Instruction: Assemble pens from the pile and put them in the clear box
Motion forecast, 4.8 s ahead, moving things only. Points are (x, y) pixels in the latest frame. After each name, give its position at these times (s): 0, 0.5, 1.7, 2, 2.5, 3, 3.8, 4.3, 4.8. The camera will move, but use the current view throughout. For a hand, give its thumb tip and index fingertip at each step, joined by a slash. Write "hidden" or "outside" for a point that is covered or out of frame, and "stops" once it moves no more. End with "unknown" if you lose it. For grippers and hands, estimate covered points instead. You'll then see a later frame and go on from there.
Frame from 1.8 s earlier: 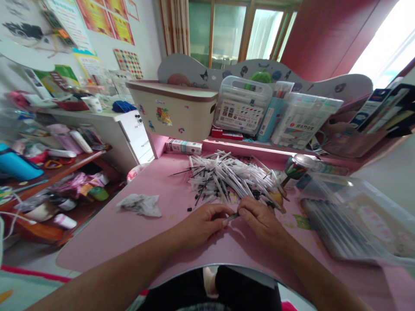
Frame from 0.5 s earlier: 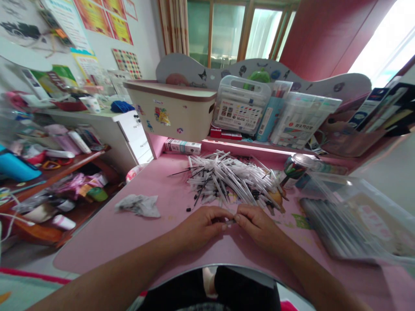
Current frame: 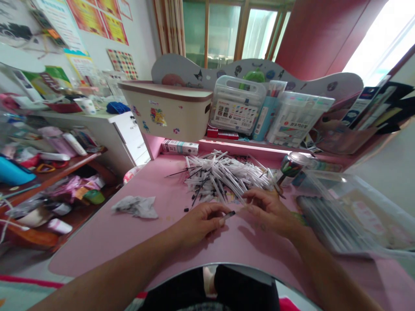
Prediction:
translucent pen with black end: (225, 217) (226, 218) (212, 216) (212, 214) (219, 197) (218, 197) (222, 203) (226, 214) (363, 188)
clear pen cap: hidden hidden hidden (259, 197) (243, 205) (239, 202) (237, 208) hidden hidden
left hand: (229, 222)/(231, 215) (228, 225)/(233, 220) (220, 201)/(218, 193) (211, 191)/(207, 194) (205, 190)/(207, 189) (212, 192)/(212, 192) (221, 203)/(222, 201) (228, 219)/(227, 197) (226, 215)/(224, 194)
right hand: (249, 206)/(243, 199) (238, 217)/(236, 222) (264, 195)/(259, 192) (260, 200)/(254, 194) (242, 208)/(246, 203) (239, 202)/(243, 202) (237, 213)/(240, 212) (232, 221)/(231, 227) (355, 183)/(346, 151)

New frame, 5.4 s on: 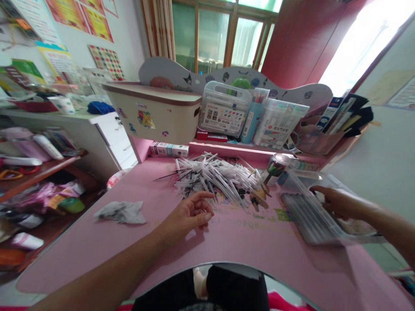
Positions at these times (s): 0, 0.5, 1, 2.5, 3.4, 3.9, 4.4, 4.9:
translucent pen barrel: hidden hidden hidden (200, 206) (210, 218) (215, 221) stops
thin black ink refill: hidden hidden hidden hidden (235, 188) (242, 188) (232, 202) (227, 200)
left hand: (214, 215)/(214, 199) (214, 215)/(214, 200) (196, 189)/(203, 209) (207, 199)/(208, 201) (221, 219)/(222, 213) (224, 225)/(229, 222) (222, 225)/(229, 221) (220, 225)/(224, 220)

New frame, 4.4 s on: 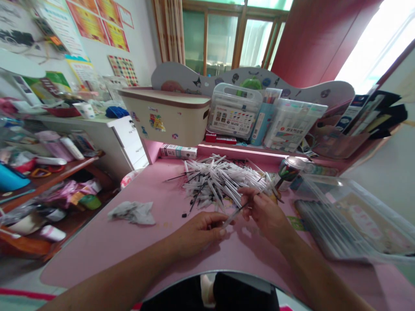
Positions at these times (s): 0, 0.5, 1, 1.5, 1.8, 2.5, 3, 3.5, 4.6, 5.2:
small black pen end plug: hidden hidden hidden (264, 205) (259, 198) (242, 209) (240, 210) (240, 218) stops
left hand: (232, 232)/(238, 228) (229, 232)/(234, 226) (227, 229)/(231, 218) (232, 230)/(233, 222) (231, 232)/(234, 223) (231, 235)/(238, 227) (231, 236)/(237, 229) (232, 239)/(238, 236) stops
right hand: (251, 197)/(240, 193) (264, 188)/(253, 180) (264, 199)/(260, 200) (270, 207)/(265, 206) (260, 201)/(259, 200) (242, 211)/(239, 208) (242, 213)/(240, 210) (239, 210)/(247, 225) (240, 214)/(241, 216) (240, 215)/(244, 221)

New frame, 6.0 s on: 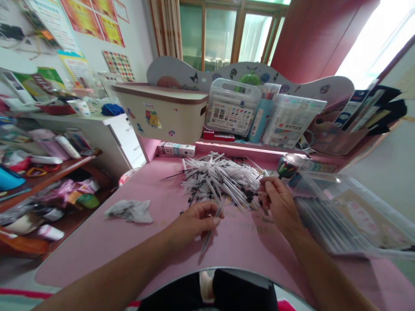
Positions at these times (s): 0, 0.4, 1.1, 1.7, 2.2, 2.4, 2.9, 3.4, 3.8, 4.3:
translucent pen barrel: (211, 229) (212, 229) (208, 224) (208, 220) (196, 208) (201, 206) (209, 205) (207, 199) (212, 203) (212, 204)
clear pen cap: hidden hidden hidden hidden hidden hidden hidden (244, 207) (232, 215) (231, 214)
left hand: (223, 222)/(221, 218) (224, 218)/(219, 215) (220, 214)/(216, 211) (220, 214)/(216, 211) (207, 196)/(202, 199) (209, 196)/(206, 199) (213, 199)/(210, 202) (208, 194)/(206, 195) stops
right hand: (264, 182)/(260, 184) (259, 196)/(254, 197) (245, 205)/(239, 209) (249, 201)/(243, 203) (267, 190)/(262, 191) (262, 200)/(260, 204) (260, 202)/(258, 206) (250, 206)/(245, 209) (235, 218)/(232, 221) (231, 217)/(232, 216)

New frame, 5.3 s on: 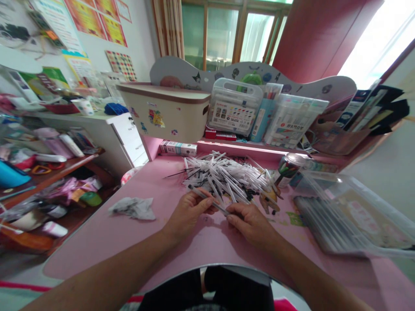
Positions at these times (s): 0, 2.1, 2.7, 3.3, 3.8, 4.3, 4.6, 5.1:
translucent pen barrel: hidden (234, 198) (234, 198) (226, 207) (210, 202) (208, 206) (205, 211) (212, 217)
left hand: (217, 200)/(212, 200) (222, 228)/(227, 227) (220, 217)/(224, 221) (224, 212)/(226, 205) (215, 197)/(215, 200) (215, 199)/(215, 200) (213, 199)/(214, 198) (222, 209)/(222, 208)
right hand: (228, 218)/(225, 226) (342, 187)/(334, 186) (251, 202)/(251, 210) (234, 214)/(233, 219) (249, 195)/(244, 197) (246, 201)/(242, 204) (241, 203)/(238, 206) (240, 201)/(238, 205)

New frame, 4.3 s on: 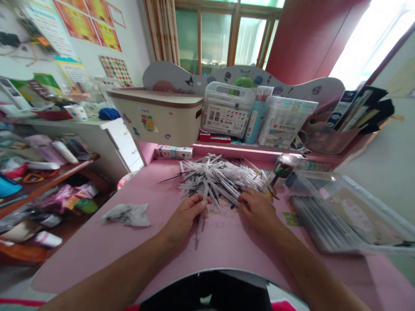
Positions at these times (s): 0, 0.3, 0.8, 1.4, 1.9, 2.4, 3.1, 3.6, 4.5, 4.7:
translucent pen barrel: (203, 210) (200, 215) (207, 221) (216, 222) (215, 220) (211, 219) (216, 217) (217, 217) (218, 222) (218, 222)
thin black ink refill: hidden (227, 199) (228, 200) (245, 193) (234, 199) hidden hidden hidden hidden hidden
left hand: (210, 202)/(210, 203) (208, 203)/(209, 201) (217, 213)/(217, 211) (225, 227)/(227, 226) (224, 223)/(226, 222) (218, 216)/(221, 212) (222, 225)/(228, 222) (222, 224)/(227, 222) (224, 232)/(231, 231) (222, 231)/(228, 229)
right hand: (241, 203)/(238, 206) (237, 205)/(234, 208) (235, 203)/(234, 207) (235, 199)/(239, 197) (233, 208)/(231, 202) (233, 208)/(230, 212) (232, 208)/(227, 206) (231, 209)/(226, 209) (230, 210)/(230, 216) (230, 216)/(233, 218)

